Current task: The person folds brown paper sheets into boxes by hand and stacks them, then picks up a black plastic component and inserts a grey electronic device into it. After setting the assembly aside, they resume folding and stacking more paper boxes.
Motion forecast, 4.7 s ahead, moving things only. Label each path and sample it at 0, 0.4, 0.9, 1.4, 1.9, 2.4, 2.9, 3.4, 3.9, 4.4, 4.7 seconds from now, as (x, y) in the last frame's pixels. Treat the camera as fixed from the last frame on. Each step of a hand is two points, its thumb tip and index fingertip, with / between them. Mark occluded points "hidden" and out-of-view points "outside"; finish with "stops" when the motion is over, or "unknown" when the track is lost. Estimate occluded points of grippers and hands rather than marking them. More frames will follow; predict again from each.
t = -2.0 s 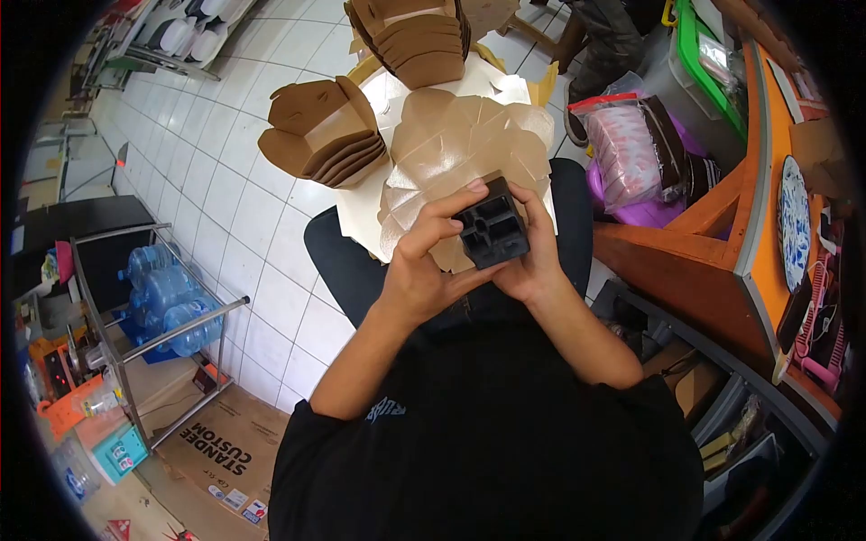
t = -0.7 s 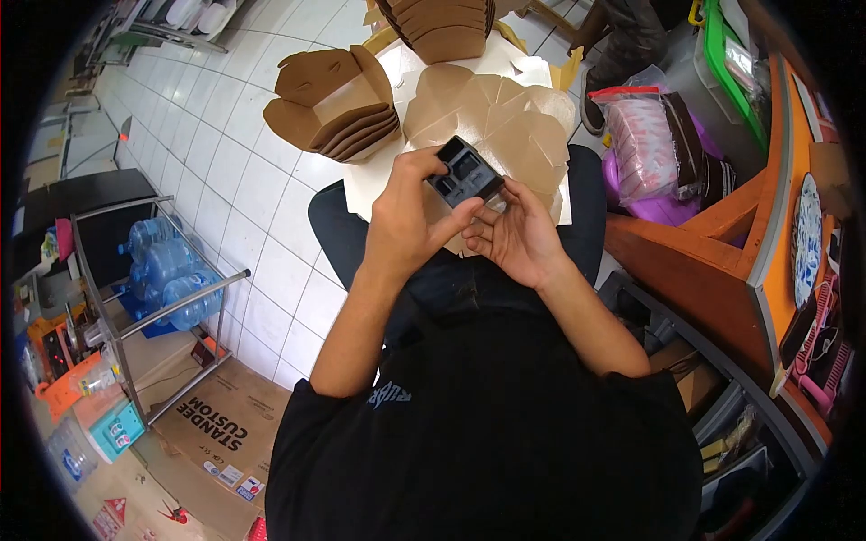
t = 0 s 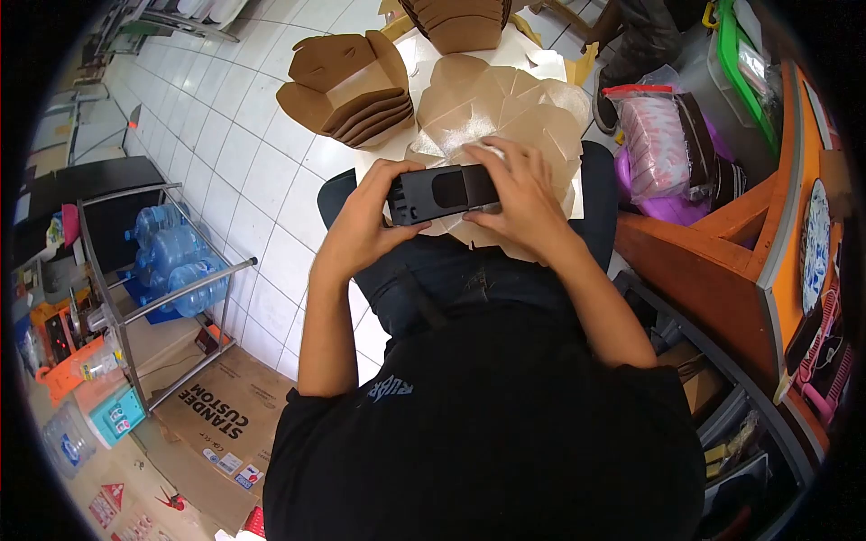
black plastic holder sleeve: (430, 195) (434, 208) (415, 219) (401, 208) (407, 219) (309, 199) (350, 153) (379, 149) (312, 176) (417, 185) (440, 186)
grey rectangular power bank: (474, 187) (467, 211) (457, 251) (439, 242) (448, 259) (425, 271) (498, 214) (508, 202) (507, 226) (490, 239) (492, 237)
left hand: (424, 228)/(420, 167) (496, 245)/(404, 156) (419, 235)/(409, 163) (305, 162)/(408, 149) (335, 168)/(408, 161) (231, 155)/(313, 131) (307, 143)/(360, 121) (303, 147)/(391, 121) (194, 190)/(270, 128) (280, 182)/(374, 99) (354, 148)/(412, 119)
right hand: (476, 207)/(477, 150) (446, 239)/(455, 180) (434, 293)/(432, 221) (415, 278)/(441, 213) (414, 293)/(431, 218) (422, 317)/(433, 258) (461, 273)/(482, 191) (468, 255)/(499, 182) (474, 274)/(495, 195) (468, 289)/(478, 219) (460, 283)/(472, 212)

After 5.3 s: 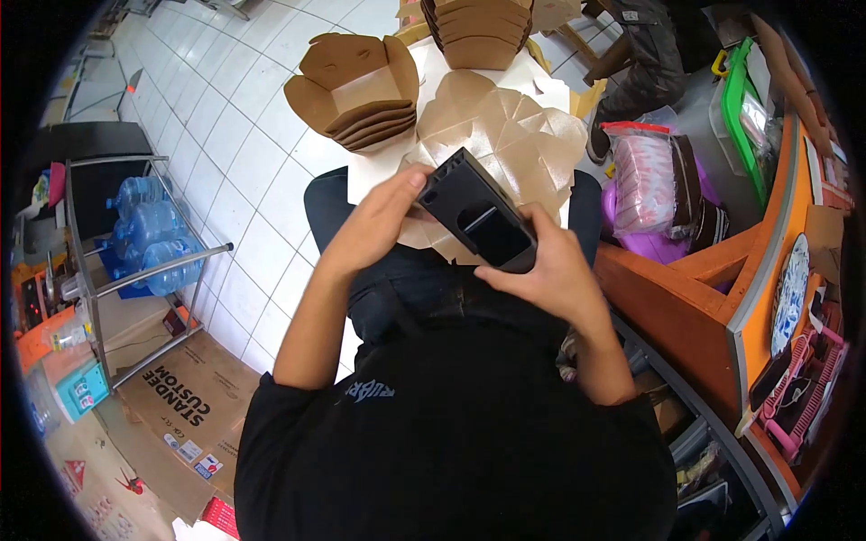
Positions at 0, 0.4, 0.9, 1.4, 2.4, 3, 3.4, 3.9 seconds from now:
black plastic holder sleeve: (463, 197) (501, 210) (478, 197) (472, 189) (463, 227) (439, 232) (435, 228) (539, 246)
grey rectangular power bank: (502, 238) (552, 227) (513, 200) (504, 191) (522, 216) (506, 235) (493, 233) hidden
left hand: (418, 179)/(445, 176) (457, 239)/(473, 198) (481, 229)/(480, 177) (481, 225)/(480, 172) (439, 200)/(456, 191) (390, 168)/(448, 183) (383, 163)/(438, 183) (494, 295)/(399, 303)
right hand: (484, 272)/(512, 219) (555, 259)/(566, 197) (545, 196)/(534, 173) (494, 216)/(498, 142) (548, 200)/(528, 184) (535, 198)/(510, 206) (523, 198)/(490, 207) (545, 203)/(500, 201)

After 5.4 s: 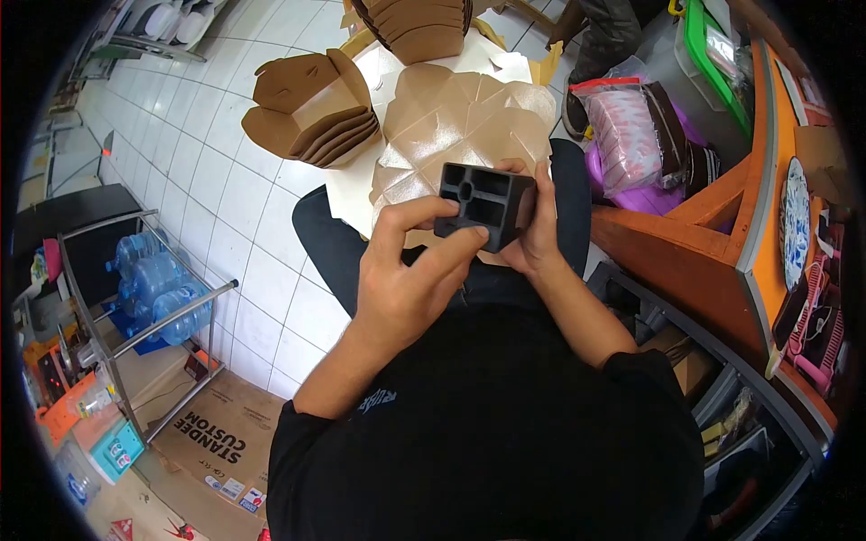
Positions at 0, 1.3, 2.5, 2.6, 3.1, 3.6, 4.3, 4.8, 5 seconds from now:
black plastic holder sleeve: (480, 206) (512, 224) (477, 182) (457, 177) (441, 187) (475, 191) (508, 223) (469, 185) (465, 188)
grey rectangular power bank: (524, 207) (565, 182) (524, 205) (517, 201) (521, 205) (517, 200) (519, 181) (517, 188) (518, 188)
left hand: (461, 248)/(474, 228) (489, 276)/(452, 250) (438, 222)/(428, 197) (419, 214)/(406, 189) (371, 213)/(381, 223) (471, 238)/(452, 225) (501, 272)/(518, 256) (463, 225)/(457, 190) (453, 229)/(447, 192)
right hand: (542, 160)/(497, 163) (592, 167)/(549, 152) (534, 175)/(490, 179) (550, 171)/(505, 171) (562, 182)/(536, 164) (529, 164)/(486, 169) (525, 152)/(489, 165) (528, 156)/(502, 176) (534, 156)/(502, 172)

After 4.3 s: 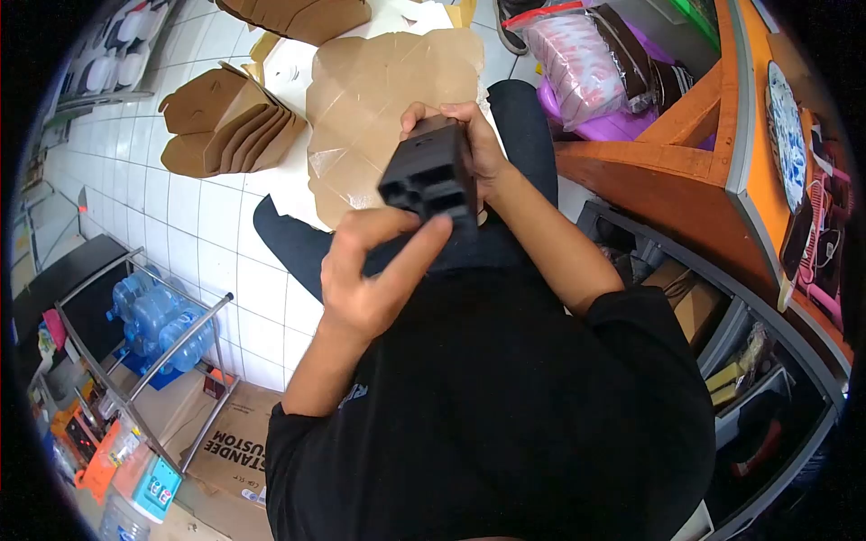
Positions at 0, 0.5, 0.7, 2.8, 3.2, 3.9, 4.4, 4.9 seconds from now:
black plastic holder sleeve: (430, 181) (383, 151) (376, 156) (472, 173) (449, 178) (427, 192) (408, 177) (398, 169)
grey rectangular power bank: (444, 133) (446, 141) (443, 140) (493, 103) (456, 112) hidden hidden (442, 153)
left hand: (427, 238)/(431, 218) (378, 196)/(361, 162) (369, 204)/(347, 167) unknown
right hand: (442, 100)/(406, 124) (448, 103)/(428, 131) (451, 101)/(423, 127) (521, 83)/(455, 94) (481, 90)/(428, 106) (431, 112)/(386, 141) (429, 110)/(382, 127) (431, 114)/(388, 133)

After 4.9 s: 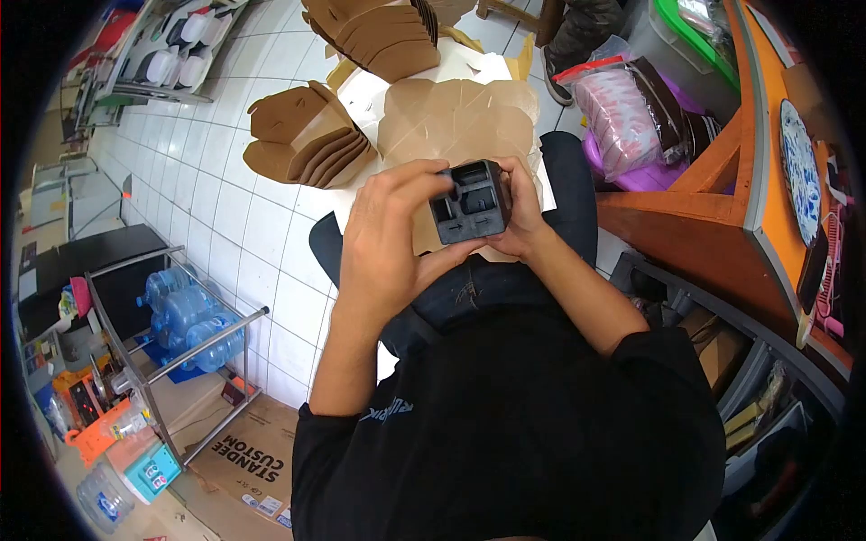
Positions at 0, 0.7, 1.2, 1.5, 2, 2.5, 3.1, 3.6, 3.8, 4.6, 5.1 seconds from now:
black plastic holder sleeve: (468, 202) (481, 212) (458, 200) (421, 208) (772, 87) hidden (834, 200) hidden hidden hidden hidden
grey rectangular power bank: (502, 193) (500, 191) (499, 190) (485, 198) (827, 189) hidden hidden hidden hidden hidden hidden
brown die-cut paper box sheet: (457, 143) (457, 143) (457, 143) (457, 143) (457, 143) (457, 143) (457, 143) (457, 143) (457, 143) (445, 158) (430, 134)
left hand: (473, 239)/(439, 173) (480, 251)/(441, 161) (460, 238)/(422, 165) (446, 241)/(389, 173) (453, 242)/(438, 175) (458, 253)/(463, 215) (433, 262)/(432, 198) (425, 257)/(431, 199) (446, 254)/(465, 198) (457, 234)/(462, 198) (426, 202)/(426, 190)
right hand: (495, 157)/(457, 171) (497, 154)/(460, 168) (494, 154)/(452, 168) (492, 181)/(479, 177) unknown

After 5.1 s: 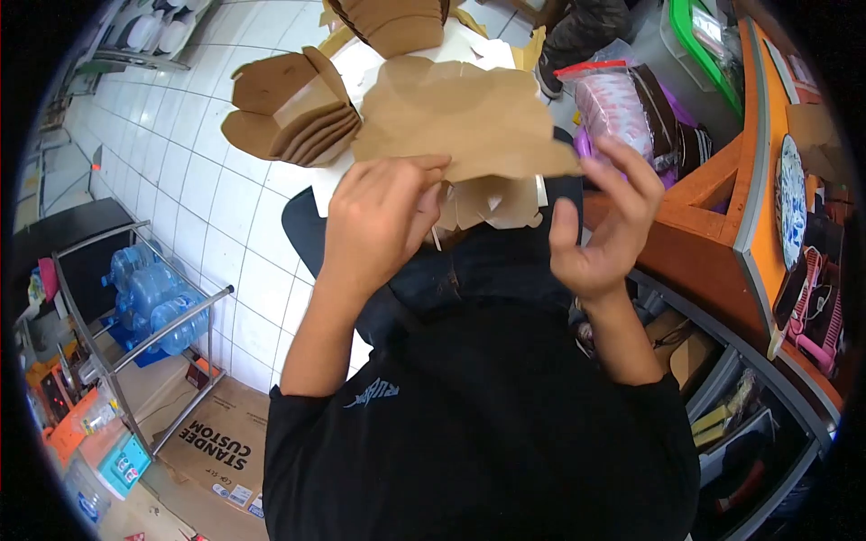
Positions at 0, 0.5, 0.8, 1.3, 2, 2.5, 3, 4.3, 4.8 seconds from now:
brown die-cut paper box sheet: (457, 122) (486, 126) (432, 221) (454, 229) (429, 130) (429, 117) (431, 116) (439, 120) (450, 138)
left hand: (426, 191)/(430, 179) (366, 198)/(424, 160) (291, 174)/(438, 156) (385, 171)/(439, 172) (431, 169)/(430, 152) (425, 163)/(442, 149) (440, 153)/(447, 149) (456, 187)/(456, 157) (469, 224)/(468, 189)
right hand: (550, 196)/(584, 152) (446, 198)/(459, 97) (452, 183)/(445, 131) (488, 167)/(473, 141) (466, 193)/(488, 191) (478, 165)/(505, 167) (473, 161)/(494, 157) (461, 167)/(470, 93) (471, 176)/(513, 92)

